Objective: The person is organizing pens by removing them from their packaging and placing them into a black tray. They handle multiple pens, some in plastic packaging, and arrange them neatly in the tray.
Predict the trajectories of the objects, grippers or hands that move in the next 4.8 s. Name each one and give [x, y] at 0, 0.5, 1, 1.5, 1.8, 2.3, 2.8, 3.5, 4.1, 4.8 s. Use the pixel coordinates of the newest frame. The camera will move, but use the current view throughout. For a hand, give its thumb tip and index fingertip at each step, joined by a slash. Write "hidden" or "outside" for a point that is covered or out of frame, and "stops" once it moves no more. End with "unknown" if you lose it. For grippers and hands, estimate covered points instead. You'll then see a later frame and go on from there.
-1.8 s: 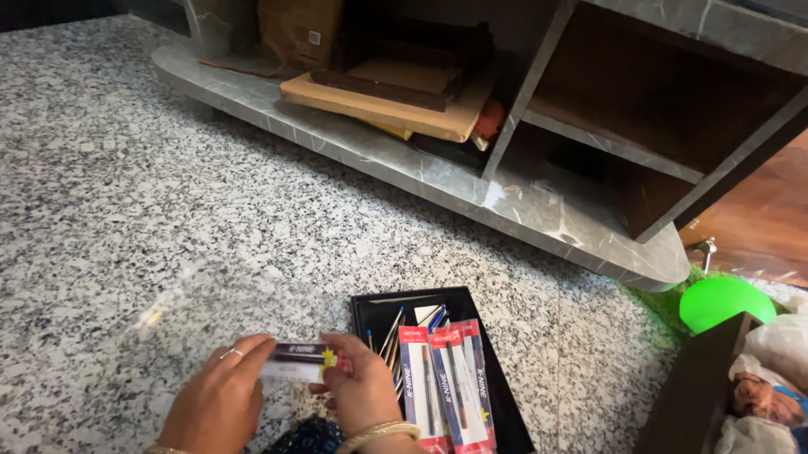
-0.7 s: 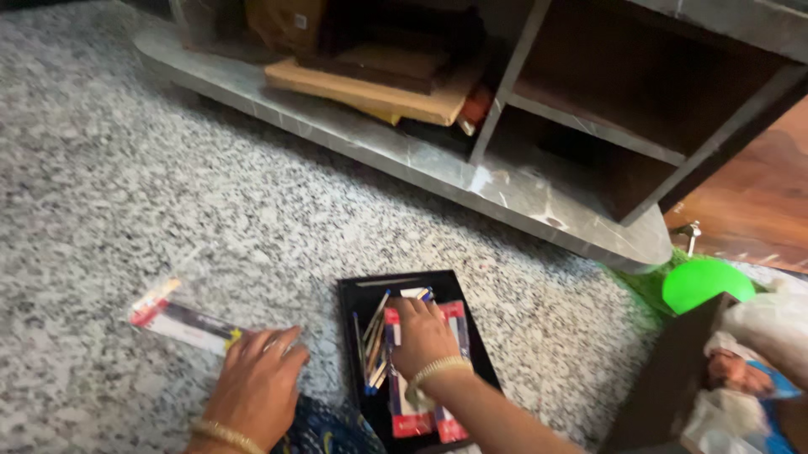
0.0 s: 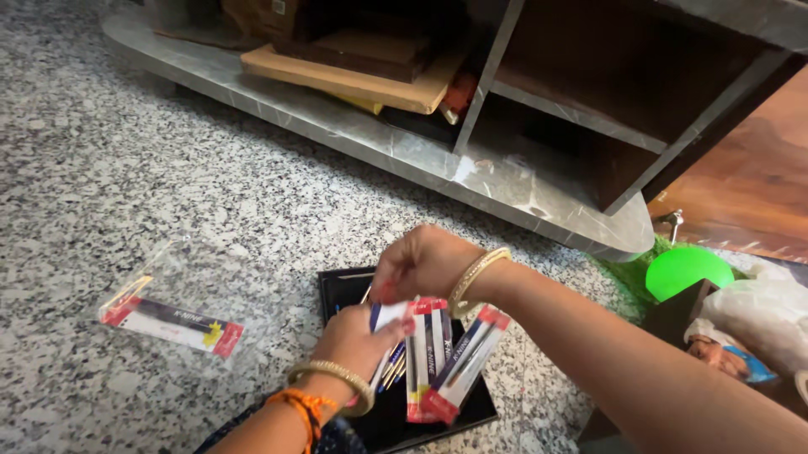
clear plastic bag: [189, 309] [189, 309] [166, 289] [173, 290] [198, 284] [210, 284] [208, 288] [204, 289] [201, 291] [211, 293]
red and white pen packet: [170, 327] [170, 327] [170, 327] [170, 327] [170, 327] [170, 327] [170, 327] [170, 327] [170, 327] [188, 296]
red and white pen packet: [386, 330] [357, 261] [302, 346] [284, 328] [254, 317] [224, 304] [208, 302] [206, 299] [198, 300] [214, 306]
red and white pen packet: [465, 364] [501, 363] stops
left hand: [412, 325]/[398, 318] [257, 293]/[251, 281] [234, 371]/[214, 350] [216, 357]/[214, 339] [228, 361]/[233, 324] [237, 360]/[241, 321] [216, 366]/[229, 331] [228, 373]/[213, 341] [220, 376]/[215, 338] [211, 375]/[194, 329]
right hand: [384, 301]/[378, 295] [415, 248]/[414, 249] [356, 343]/[338, 336] [323, 352]/[313, 326] [290, 351]/[310, 302] [275, 334]/[280, 327] [236, 357]/[247, 325] [246, 351]/[257, 334] [236, 351]/[237, 327] [250, 347]/[234, 342]

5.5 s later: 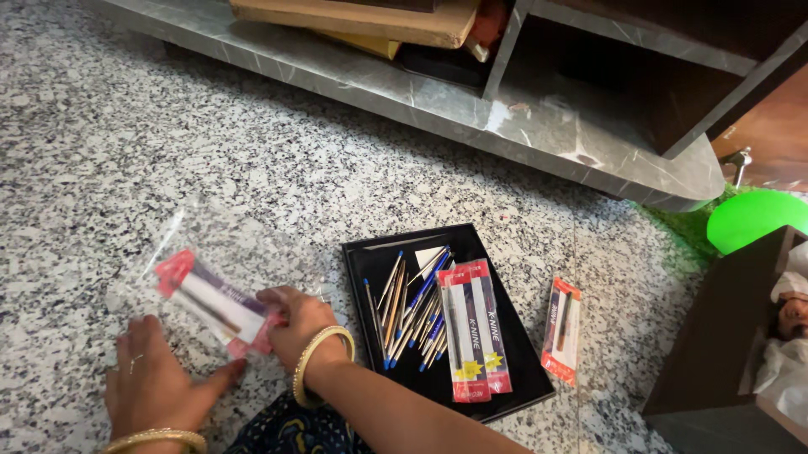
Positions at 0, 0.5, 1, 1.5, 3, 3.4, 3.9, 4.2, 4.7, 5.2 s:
clear plastic bag: [227, 277] [240, 273] [241, 274] [241, 275] [196, 299] [218, 293] [218, 293] [218, 293] [218, 293] [224, 295]
red and white pen packet: [217, 290] [227, 279] [230, 292] [227, 295] [206, 313] stops
red and white pen packet: [215, 308] [226, 308] [269, 279] [260, 275] [234, 282] stops
red and white pen packet: [562, 330] [562, 330] [562, 330] [562, 330] [562, 330] [539, 300] [478, 251] [384, 286] [367, 269] [349, 317]
left hand: [241, 363]/[145, 315] [231, 365]/[163, 315] [241, 369]/[209, 316] [240, 373]/[209, 319] [278, 344]/[276, 282] [530, 343]/[537, 303] [487, 281]/[484, 277] [320, 224]/[315, 228] [313, 281]/[301, 285] [281, 348]/[242, 321]
right hand: [279, 324]/[261, 293] [288, 319]/[270, 292] [307, 307]/[296, 291] [295, 316]/[282, 292] [360, 308]/[355, 297] [526, 318]/[574, 307] [484, 312]/[483, 297] [444, 319]/[433, 306] [392, 249]/[407, 247] [361, 319]/[367, 284]

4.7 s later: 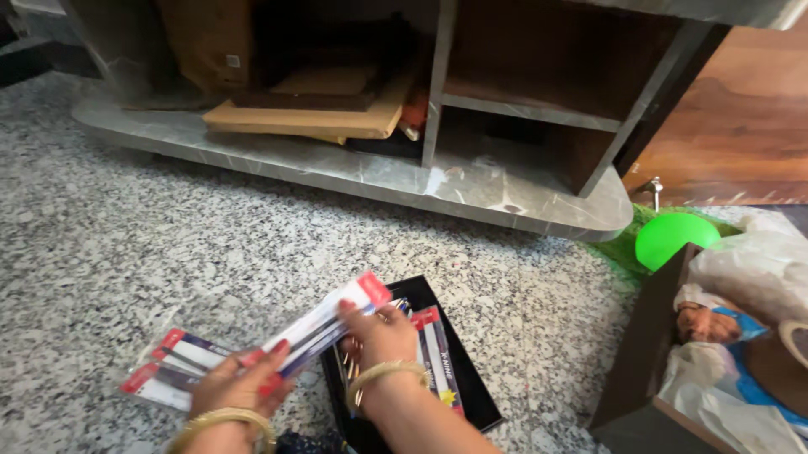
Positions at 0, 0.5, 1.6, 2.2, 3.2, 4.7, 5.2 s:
clear plastic bag: [189, 359] [198, 367] [201, 362] [220, 348] [179, 363] [200, 360] [200, 360]
red and white pen packet: [322, 328] [307, 373] [275, 369] [245, 338] [202, 342] [210, 347] [210, 347]
red and white pen packet with yellow star: [423, 353] [423, 353] [423, 353] [423, 353] [423, 353] [423, 353] [455, 366]
left hand: [279, 344]/[269, 350] [254, 411]/[218, 389] [250, 404]/[238, 395] [260, 399]/[253, 374] [203, 447]/[212, 399] [366, 391]/[373, 380] [400, 404]/[404, 377]
right hand: [340, 308]/[356, 304] [321, 374]/[327, 341] [295, 387]/[305, 357] [274, 359]/[288, 357] [243, 424]/[253, 351] [451, 389]/[429, 373] [444, 395]/[452, 365]

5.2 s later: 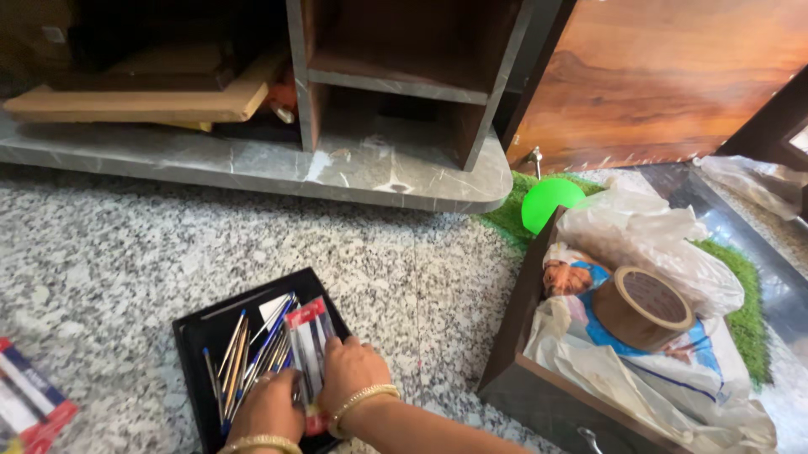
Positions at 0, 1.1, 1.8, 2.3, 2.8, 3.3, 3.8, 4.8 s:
clear plastic bag: [25, 401] [25, 401] [25, 401] outside outside [4, 415] outside [2, 440]
red and white pen packet with yellow star: [307, 363] [234, 387] [251, 342] [169, 411] [118, 384] [163, 417] [127, 438] [35, 406]
left hand: [292, 404]/[297, 375] [232, 330]/[242, 334] [176, 413]/[181, 425] outside/[22, 439] [69, 449]/[61, 437] [94, 453]/[86, 436] [70, 443]/[54, 437] outside/[68, 432]
right hand: [331, 387]/[341, 355] [252, 340]/[269, 339] [308, 273]/[302, 280] [234, 371]/[220, 368] [191, 373]/[189, 363] [214, 382]/[222, 380] [188, 405]/[189, 407] [118, 399]/[118, 397]

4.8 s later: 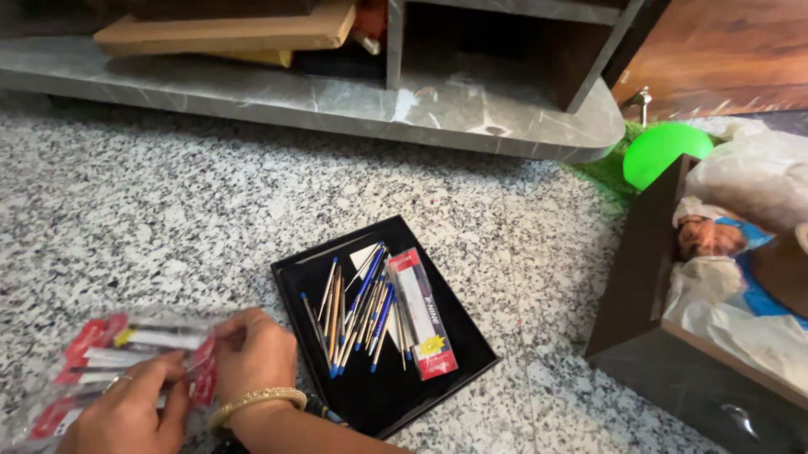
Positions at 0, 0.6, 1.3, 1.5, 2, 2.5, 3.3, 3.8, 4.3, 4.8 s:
clear plastic bag: [126, 368] [117, 369] [140, 355] stops
red and white pen packet with yellow star: [422, 314] [422, 314] [422, 314] [422, 314] [397, 314] [398, 310] [359, 344] [157, 431] [196, 393] [269, 389]
dark blue patterned cloth: hidden hidden hidden hidden hidden hidden hidden [291, 433] [266, 418] [361, 430]
left hand: [183, 387]/[176, 366] [170, 399]/[169, 372] [400, 288]/[403, 269] [419, 293]/[423, 277] [393, 358]/[390, 327] [383, 370]/[386, 316] [357, 319]/[356, 332] [142, 424]/[173, 401] [168, 404]/[231, 374] [290, 417]/[299, 380]
right hand: [223, 338]/[223, 335] [209, 385]/[202, 348] [480, 285]/[441, 274] [475, 275]/[446, 270] [438, 305]/[428, 303] [422, 322]/[431, 300] [380, 349]/[386, 340] outside/[274, 441] outside/[234, 403] [314, 345]/[292, 300]

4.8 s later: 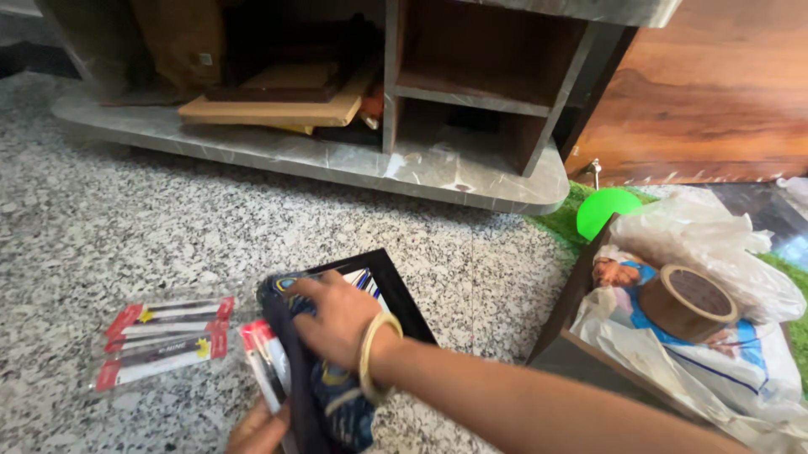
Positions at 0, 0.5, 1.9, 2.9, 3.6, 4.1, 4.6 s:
clear plastic bag: [167, 338] [167, 338] [172, 332] [181, 312] [176, 303] [187, 309] [187, 309]
red and white pen packet with yellow star: [269, 376] [142, 383] [266, 306] [231, 332] [175, 310] [161, 321] hidden
dark blue patterned cloth: [318, 366] [265, 428] [299, 300] [299, 300] [299, 300] hidden hidden
left hand: [283, 400]/[294, 374] [151, 389]/[162, 354] [209, 355]/[186, 350] [211, 327]/[205, 323] [209, 338]/[203, 329] [285, 324]/[284, 311] [362, 348]/[344, 308]
right hand: [300, 322]/[289, 291] [265, 408]/[279, 382] [299, 287]/[301, 282] [267, 334]/[267, 322] [224, 338]/[226, 318] [349, 301]/[344, 285] [388, 327]/[384, 308]

